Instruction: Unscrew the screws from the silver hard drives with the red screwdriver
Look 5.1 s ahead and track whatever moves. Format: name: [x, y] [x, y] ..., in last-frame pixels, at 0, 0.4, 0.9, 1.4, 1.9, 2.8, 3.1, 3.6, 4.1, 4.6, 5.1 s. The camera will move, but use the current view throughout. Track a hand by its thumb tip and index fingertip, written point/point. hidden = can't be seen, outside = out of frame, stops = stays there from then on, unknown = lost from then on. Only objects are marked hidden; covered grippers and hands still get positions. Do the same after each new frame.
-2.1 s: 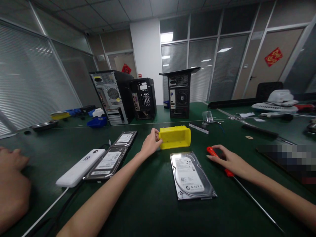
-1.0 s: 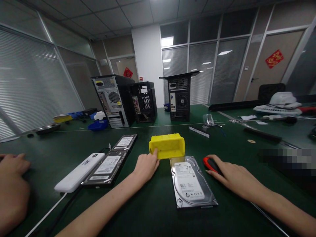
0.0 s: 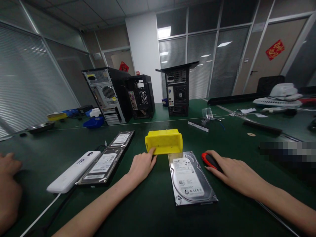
left hand: [155, 156]/[155, 149] [155, 156]/[154, 151] [155, 155]/[155, 149] [157, 155]/[157, 155] [157, 156]/[157, 156] [156, 155]/[157, 156] [158, 156]/[157, 156] [159, 156]/[158, 156] [158, 154]/[155, 161] [159, 156]/[157, 162] [166, 161]/[169, 160]

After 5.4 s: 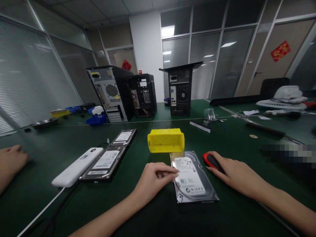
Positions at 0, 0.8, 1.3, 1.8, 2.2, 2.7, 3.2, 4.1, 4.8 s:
red and black screwdriver: [217, 165] [217, 165] [217, 165] [217, 165] [217, 165] [220, 164] [208, 155] [194, 158] [193, 160]
left hand: [176, 175]/[179, 172] [180, 190]/[180, 187] [184, 206]/[186, 202] [180, 202]/[182, 195] [178, 204]/[180, 196] [180, 215]/[181, 196] [184, 212]/[180, 196] [184, 211]/[177, 191] [185, 211]/[178, 192]
right hand: [209, 166]/[208, 155] [210, 167]/[208, 155] [209, 167]/[208, 155] [209, 166]/[208, 155] [208, 167]/[207, 157] [210, 162]/[211, 153] [211, 132]/[220, 120] [188, 147]/[200, 122] [187, 149]/[199, 123]

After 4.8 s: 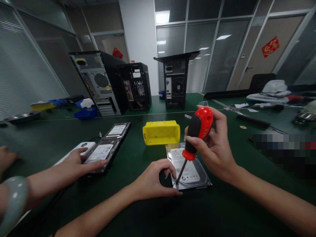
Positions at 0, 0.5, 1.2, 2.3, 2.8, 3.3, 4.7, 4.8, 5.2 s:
red and black screwdriver: [191, 149] [190, 145] [185, 145] [183, 142] [184, 142] [185, 142] [186, 143] [187, 145] [183, 145]
right hand: [186, 138]/[198, 112] [177, 131]/[182, 122] [173, 126]/[178, 117] [184, 113]/[177, 112] [189, 109]/[178, 111] [194, 106]/[178, 107] [186, 114]/[189, 112] [184, 116]/[187, 112] [192, 110]/[177, 113]

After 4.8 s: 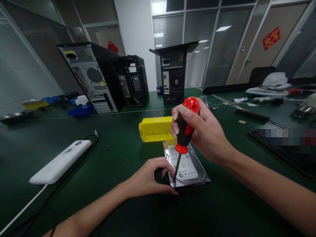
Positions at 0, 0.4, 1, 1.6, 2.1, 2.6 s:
right hand: [179, 110]/[183, 106] [188, 103]/[171, 108] [173, 118]/[172, 112] [169, 124]/[173, 113] [166, 126]/[173, 111] [171, 119]/[175, 108]

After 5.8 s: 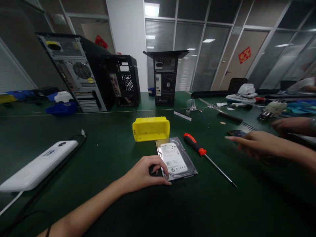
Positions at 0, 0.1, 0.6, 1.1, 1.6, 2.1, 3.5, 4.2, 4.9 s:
red and black screwdriver: [203, 153] [203, 153] [201, 148] [181, 138] [176, 141] [171, 141] [167, 145] stops
left hand: [170, 185]/[167, 177] [170, 188]/[168, 177] [170, 186]/[167, 176] [169, 187]/[165, 175] [169, 186]/[165, 175] [169, 186]/[164, 174] [170, 187]/[161, 180] stops

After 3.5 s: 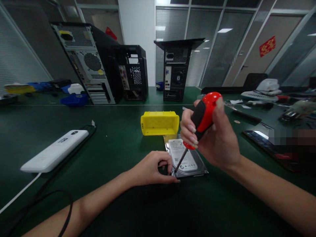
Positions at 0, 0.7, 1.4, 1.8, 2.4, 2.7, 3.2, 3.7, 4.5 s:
red and black screwdriver: [194, 138] [193, 138] [194, 137] [191, 134] [192, 135] [192, 135] [193, 134] [197, 135] [203, 141]
right hand: [220, 94]/[194, 113] [218, 92]/[188, 111] [216, 94]/[187, 109] [209, 96]/[185, 106] [200, 106]/[183, 108] [197, 111]/[186, 113] [188, 115]/[189, 113] [198, 111]/[189, 121] [212, 111]/[200, 112]

